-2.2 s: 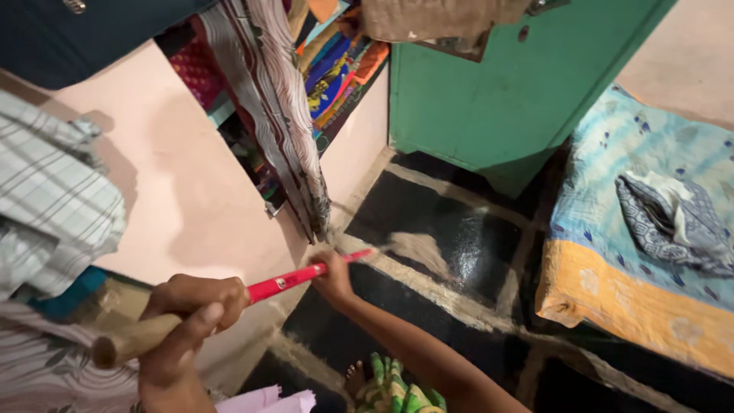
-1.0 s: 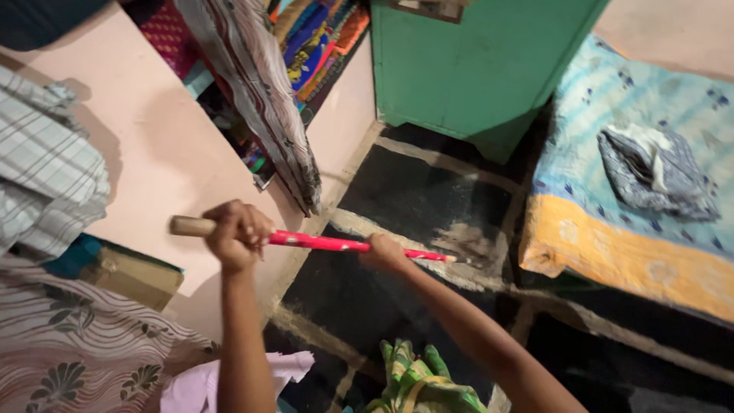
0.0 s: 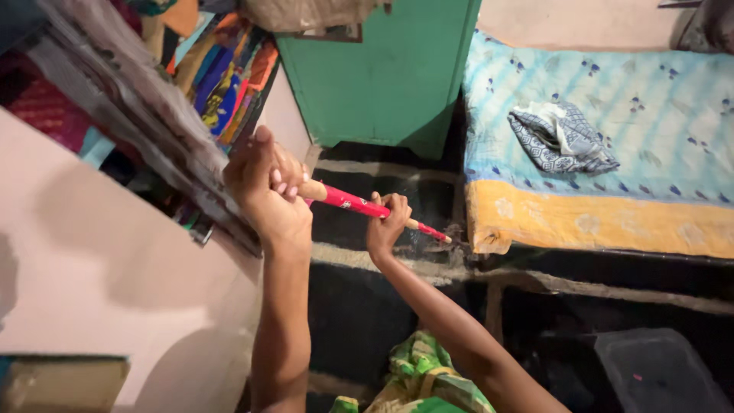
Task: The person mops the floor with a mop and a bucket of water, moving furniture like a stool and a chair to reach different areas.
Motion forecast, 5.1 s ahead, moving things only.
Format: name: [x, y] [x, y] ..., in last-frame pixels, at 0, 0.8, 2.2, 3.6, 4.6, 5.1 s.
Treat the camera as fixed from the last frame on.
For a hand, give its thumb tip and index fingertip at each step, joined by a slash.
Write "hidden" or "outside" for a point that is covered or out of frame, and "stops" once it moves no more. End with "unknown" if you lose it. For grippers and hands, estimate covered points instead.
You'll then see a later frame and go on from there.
red-handled string mop: [376, 211] [434, 141] [456, 101] [435, 127] [480, 218] [441, 290]
left hand: [261, 134]/[266, 182] [446, 149]/[428, 158] [468, 113]/[461, 115] [458, 105]/[433, 119] [544, 177]/[519, 215] [444, 201]/[434, 241]
right hand: [374, 193]/[382, 207] [423, 158]/[423, 144] [451, 104]/[453, 111] [429, 139]/[427, 135] [445, 204]/[452, 208] [400, 256]/[415, 258]

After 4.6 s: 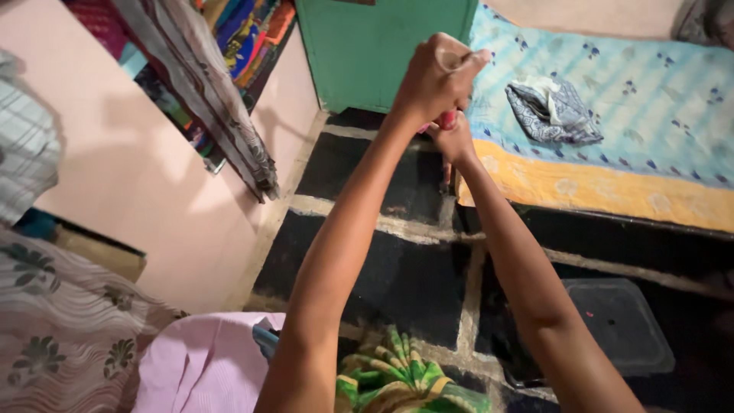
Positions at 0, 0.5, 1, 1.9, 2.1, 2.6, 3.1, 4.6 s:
red-handled string mop: [447, 122] [404, 167] [386, 221] [262, 270] [181, 285] [124, 275] [297, 250] [121, 292]
left hand: [485, 51]/[467, 91] [395, 41]/[388, 84] [353, 80]/[349, 112] [136, 268]/[130, 276] [57, 333]/[36, 328] outside [140, 175]/[160, 202] outside
right hand: [425, 125]/[432, 130] [378, 156]/[391, 160] [363, 196]/[376, 207] [287, 246]/[292, 252] [209, 263]/[214, 269] [163, 280]/[177, 272] [320, 254]/[325, 250] [181, 297]/[186, 285]

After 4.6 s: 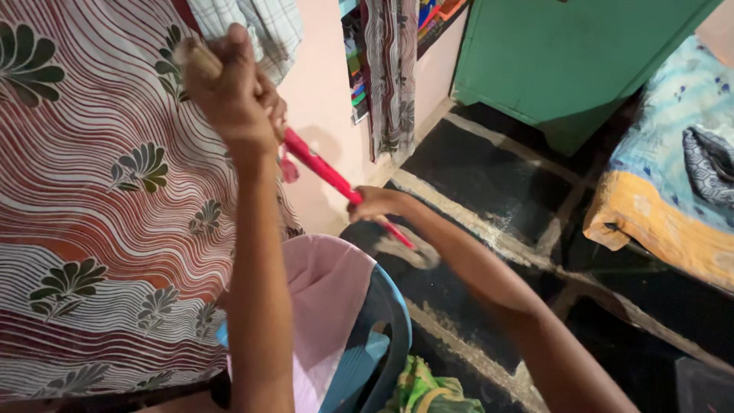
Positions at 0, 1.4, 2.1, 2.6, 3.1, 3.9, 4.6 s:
red-handled string mop: [350, 195] [329, 173] [391, 201] [513, 257] outside outside outside
left hand: [240, 31]/[254, 70] [348, 57]/[329, 105] unknown
right hand: [351, 220]/[353, 211] [317, 185]/[319, 190] [377, 221]/[380, 224] [493, 270]/[491, 272] [675, 359]/[683, 369] outside outside

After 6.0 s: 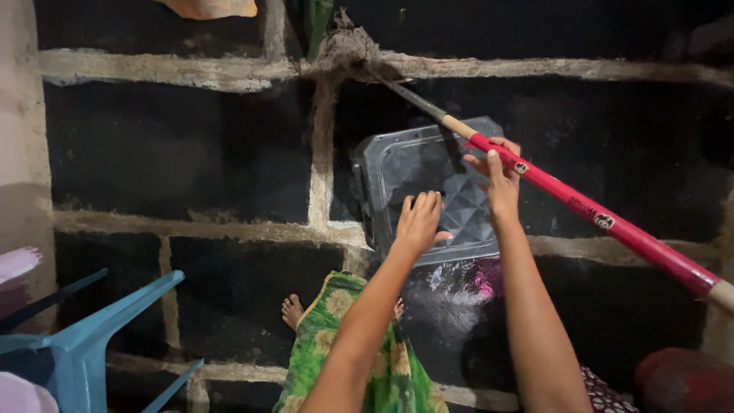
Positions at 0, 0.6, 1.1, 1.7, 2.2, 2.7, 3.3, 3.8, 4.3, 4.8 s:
red-handled string mop: [516, 165] [507, 184] [465, 133] [360, 30] [291, 47] [256, 102] [152, 354] outside outside outside
black plastic stool: [434, 193] [429, 205] [346, 212] [243, 168] [217, 136] [209, 181] stops
left hand: [450, 237]/[440, 193] [445, 223]/[434, 210] [361, 224]/[343, 215] [305, 210]/[304, 181] [269, 170]/[243, 141] [15, 266]/outside [183, 299]/[212, 313] unknown
right hand: [493, 149]/[494, 142] [490, 159]/[482, 162] [468, 116]/[464, 123] [342, 28]/[349, 29] [280, 61]/[300, 45] [256, 111]/[274, 87] [428, 233]/[426, 232] outside/[360, 397] outside outside

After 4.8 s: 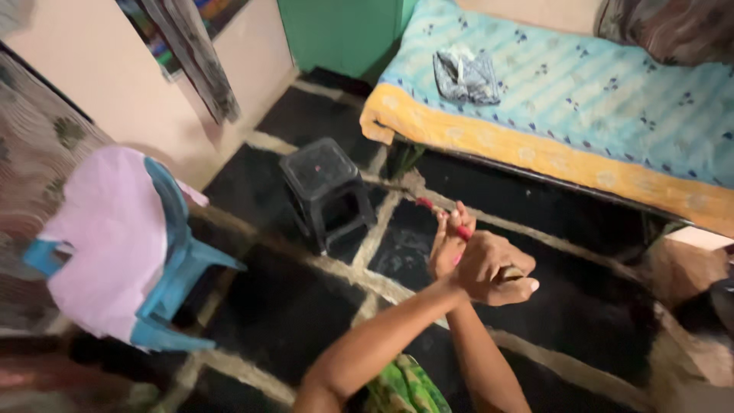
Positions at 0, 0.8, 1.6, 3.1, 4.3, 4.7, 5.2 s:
red-handled string mop: [462, 231] [449, 186] [385, 195] [455, 149] [477, 187] [471, 202] [453, 199]
left hand: [532, 286]/[497, 277] [473, 244]/[467, 239] [372, 208]/[371, 222] [466, 179]/[454, 181] [490, 226]/[476, 229] [502, 250]/[488, 259] [430, 238]/[434, 254]
right hand: [452, 216]/[453, 213] [446, 197]/[443, 184] [369, 219]/[378, 210] [436, 160]/[444, 169] [451, 190]/[460, 198] [437, 210]/[446, 216] [409, 238]/[414, 232]

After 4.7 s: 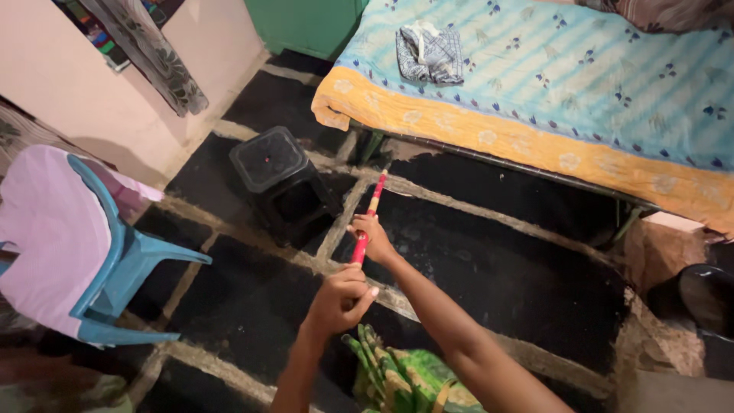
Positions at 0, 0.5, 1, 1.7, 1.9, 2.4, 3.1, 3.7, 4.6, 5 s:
red-handled string mop: [367, 224] [362, 217] [453, 188] [548, 197] [533, 182] [395, 182] [372, 220] [544, 208] [360, 180] [333, 209]
left hand: [373, 286]/[357, 297] [294, 274]/[305, 290] [393, 216]/[398, 228] [507, 190]/[503, 203] [501, 192]/[490, 199] [384, 235]/[382, 237] [271, 274]/[283, 285] [499, 191]/[490, 208] [281, 219]/[289, 225] [195, 265]/[226, 279]
right hand: [348, 228]/[359, 234] [326, 256]/[334, 249] [416, 219]/[422, 216] [507, 203]/[512, 208] [500, 185]/[502, 195] [361, 213]/[371, 214] [344, 255]/[349, 247] [509, 217]/[514, 220] [323, 212]/[328, 208] [302, 236]/[308, 232]

